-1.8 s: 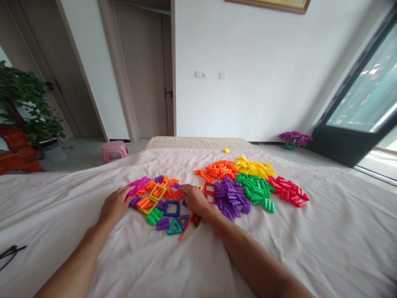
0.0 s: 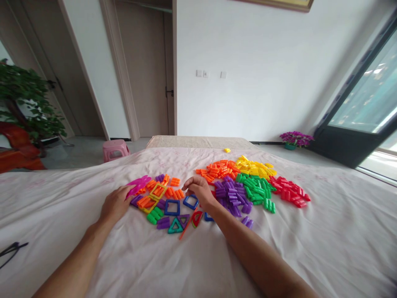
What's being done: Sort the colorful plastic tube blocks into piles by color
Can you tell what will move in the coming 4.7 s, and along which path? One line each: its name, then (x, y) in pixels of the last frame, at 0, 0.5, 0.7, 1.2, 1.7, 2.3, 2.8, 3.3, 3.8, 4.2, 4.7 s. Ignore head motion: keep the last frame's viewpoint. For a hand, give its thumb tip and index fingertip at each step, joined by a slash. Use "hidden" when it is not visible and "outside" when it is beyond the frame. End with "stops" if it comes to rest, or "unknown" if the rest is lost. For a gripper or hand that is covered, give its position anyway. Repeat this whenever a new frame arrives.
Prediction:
pink flower-shaped plastic piece: (140, 184) (140, 184) (140, 184) (139, 184) (132, 187) (132, 187) (132, 187) (132, 187) (138, 182) stops
orange tube block: (179, 195) (177, 195) (178, 194) (182, 188) (176, 192) (213, 167) hidden hidden hidden hidden hidden
orange tube block: (170, 193) (170, 193) (170, 193) (170, 193) (166, 195) (160, 191) (166, 193) (187, 176) hidden hidden hidden
left hand: (131, 194)/(135, 186) (131, 194)/(135, 186) (131, 194)/(135, 186) (134, 193)/(137, 182) (161, 196)/(161, 192) (156, 194)/(156, 189) (161, 197)/(161, 190) (152, 192)/(156, 186) (136, 190)/(136, 184) stops
right hand: (188, 189)/(185, 187) (180, 200)/(175, 192) (182, 199)/(176, 186) (185, 192)/(179, 182) (176, 196)/(171, 187) (213, 171)/(211, 160) (171, 197)/(168, 191) (189, 178)/(189, 179) (194, 182)/(192, 177) (180, 185)/(178, 181) (177, 185)/(178, 181)

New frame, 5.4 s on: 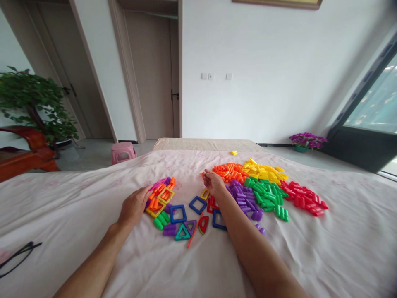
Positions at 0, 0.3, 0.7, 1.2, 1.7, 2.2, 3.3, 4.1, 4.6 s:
pink flower-shaped plastic piece: (158, 185) (163, 184) (142, 178) (149, 186) stops
small orange tube block: (173, 181) (173, 181) (173, 181) (181, 181) hidden hidden (185, 178) stops
orange tube block: hidden hidden hidden (180, 192) (181, 193) (180, 193) hidden (189, 187) (189, 187)
left hand: (149, 192)/(154, 187) (153, 189)/(157, 186) (135, 186)/(136, 181) (147, 195)/(148, 188) stops
right hand: (205, 174)/(206, 171) (194, 180)/(194, 176) (181, 192)/(172, 188) (185, 193)/(178, 186) (184, 195)/(183, 191) (186, 194)/(184, 194) (179, 197)/(177, 198) (177, 201)/(174, 198) (207, 176)/(205, 170)

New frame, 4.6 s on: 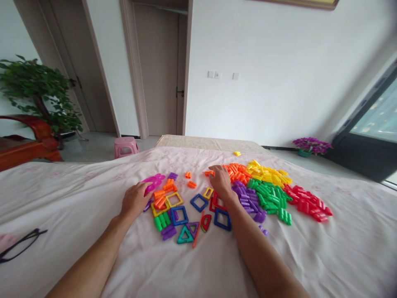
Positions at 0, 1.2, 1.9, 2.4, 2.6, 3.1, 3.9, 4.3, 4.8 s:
small orange tube block: (188, 175) (197, 173) (202, 171) stops
right hand: (211, 175)/(209, 169) (188, 184)/(190, 177) (178, 194)/(172, 188) (180, 191)/(179, 191) (185, 191)/(181, 189) (203, 177)/(199, 170) (182, 195)/(179, 195) (176, 200)/(172, 193) (185, 198)/(178, 195)

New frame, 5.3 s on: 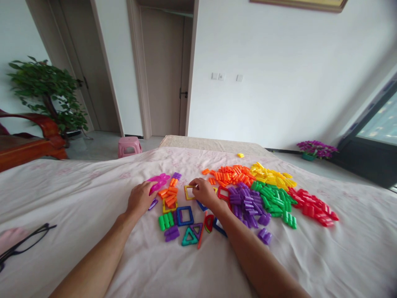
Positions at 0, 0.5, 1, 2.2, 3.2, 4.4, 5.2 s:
yellow and red square tile: (190, 192) (193, 183) (195, 188) stops
orange tube block: (171, 200) (171, 200) (171, 200) (170, 200) (179, 188) hidden hidden
right hand: (196, 190)/(190, 187) (195, 184)/(195, 183) (193, 195)/(193, 191) (175, 200)/(172, 191) (182, 192)/(183, 189) (173, 200)/(168, 191) (177, 198)/(173, 196)

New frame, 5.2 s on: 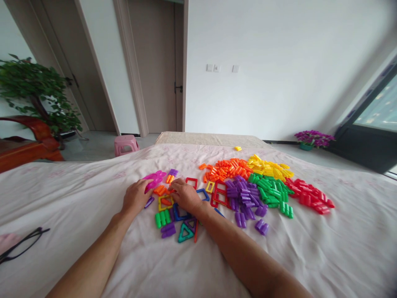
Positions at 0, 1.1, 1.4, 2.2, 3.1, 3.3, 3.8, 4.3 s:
orange tube block: (167, 191) (170, 190) (171, 189) (195, 163) (189, 170) (189, 169) (216, 158) hidden
right hand: (173, 194)/(169, 193) (174, 193)/(172, 192) (178, 190)/(175, 192) (196, 168)/(196, 167) (192, 173)/(187, 166) (192, 170)/(189, 165) (213, 160)/(215, 159) (206, 175)/(204, 171)

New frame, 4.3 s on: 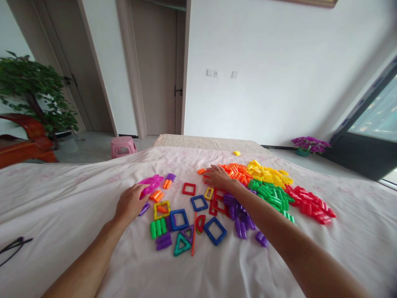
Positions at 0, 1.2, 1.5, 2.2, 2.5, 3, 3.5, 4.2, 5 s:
orange tube block: (156, 196) (156, 196) (156, 196) (156, 196) (156, 196) (166, 194) (183, 188) hidden hidden
right hand: (205, 180)/(203, 176) (177, 183)/(168, 181) (171, 187)/(167, 186) (211, 170)/(207, 170) (169, 195)/(158, 190) (171, 197)/(168, 191) (197, 184)/(191, 180) (212, 167)/(211, 159) (160, 208)/(168, 205)

